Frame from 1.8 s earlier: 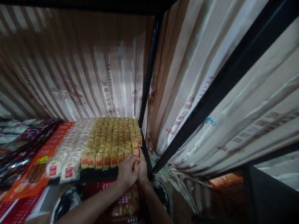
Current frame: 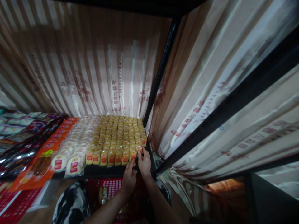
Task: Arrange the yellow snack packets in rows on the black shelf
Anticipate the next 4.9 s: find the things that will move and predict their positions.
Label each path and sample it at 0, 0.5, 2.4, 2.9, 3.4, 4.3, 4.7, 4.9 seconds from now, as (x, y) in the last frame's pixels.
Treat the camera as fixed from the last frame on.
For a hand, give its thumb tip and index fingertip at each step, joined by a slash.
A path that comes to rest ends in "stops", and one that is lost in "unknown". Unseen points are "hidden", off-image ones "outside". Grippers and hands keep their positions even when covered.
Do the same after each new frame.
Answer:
yellow snack packet with red label: hidden hidden hidden hidden (114, 188) (128, 177) (134, 174) (135, 171)
left hand: (133, 171)/(135, 159) (128, 184)/(133, 183) unknown
right hand: (140, 151)/(141, 146) (142, 161)/(146, 154) unknown

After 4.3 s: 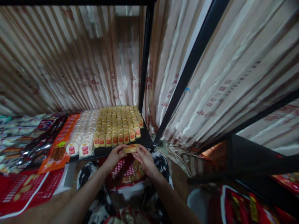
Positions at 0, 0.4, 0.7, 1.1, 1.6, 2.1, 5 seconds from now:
yellow snack packet with red label: (130, 149) (135, 146) (136, 145) (141, 122) (143, 122) (143, 122) (142, 125)
left hand: (129, 153)/(128, 147) (132, 149)/(130, 142) (134, 144)/(132, 141) (140, 122)/(141, 116) (143, 122)/(146, 118) (142, 123)/(144, 121) unknown
right hand: (137, 148)/(137, 145) (140, 145)/(141, 141) (139, 145)/(140, 142) (143, 138)/(143, 130) (145, 136)/(144, 128) (145, 136)/(142, 128) (125, 167)/(121, 163)

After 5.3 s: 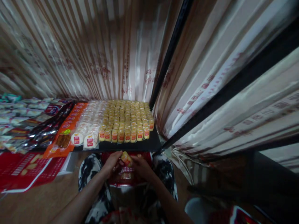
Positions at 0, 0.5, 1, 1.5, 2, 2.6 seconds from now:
yellow snack packet with red label: (126, 159) (135, 153) (148, 134) (156, 127) (154, 128) (153, 129)
left hand: (123, 151)/(124, 156) (136, 151)/(134, 147) (148, 133)/(149, 128) (157, 127)/(157, 125) (153, 127)/(153, 123) (152, 126)/(153, 125)
right hand: (130, 162)/(125, 158) (137, 156)/(134, 153) (150, 147)/(153, 137) (154, 142)/(156, 133) (151, 139)/(152, 131) (152, 140)/(150, 133)

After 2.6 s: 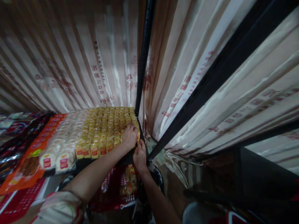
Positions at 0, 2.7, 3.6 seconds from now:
yellow snack packet with red label: hidden (113, 183) (122, 174)
left hand: (136, 134)/(138, 132) (113, 180)/(115, 179) (116, 177)/(118, 168)

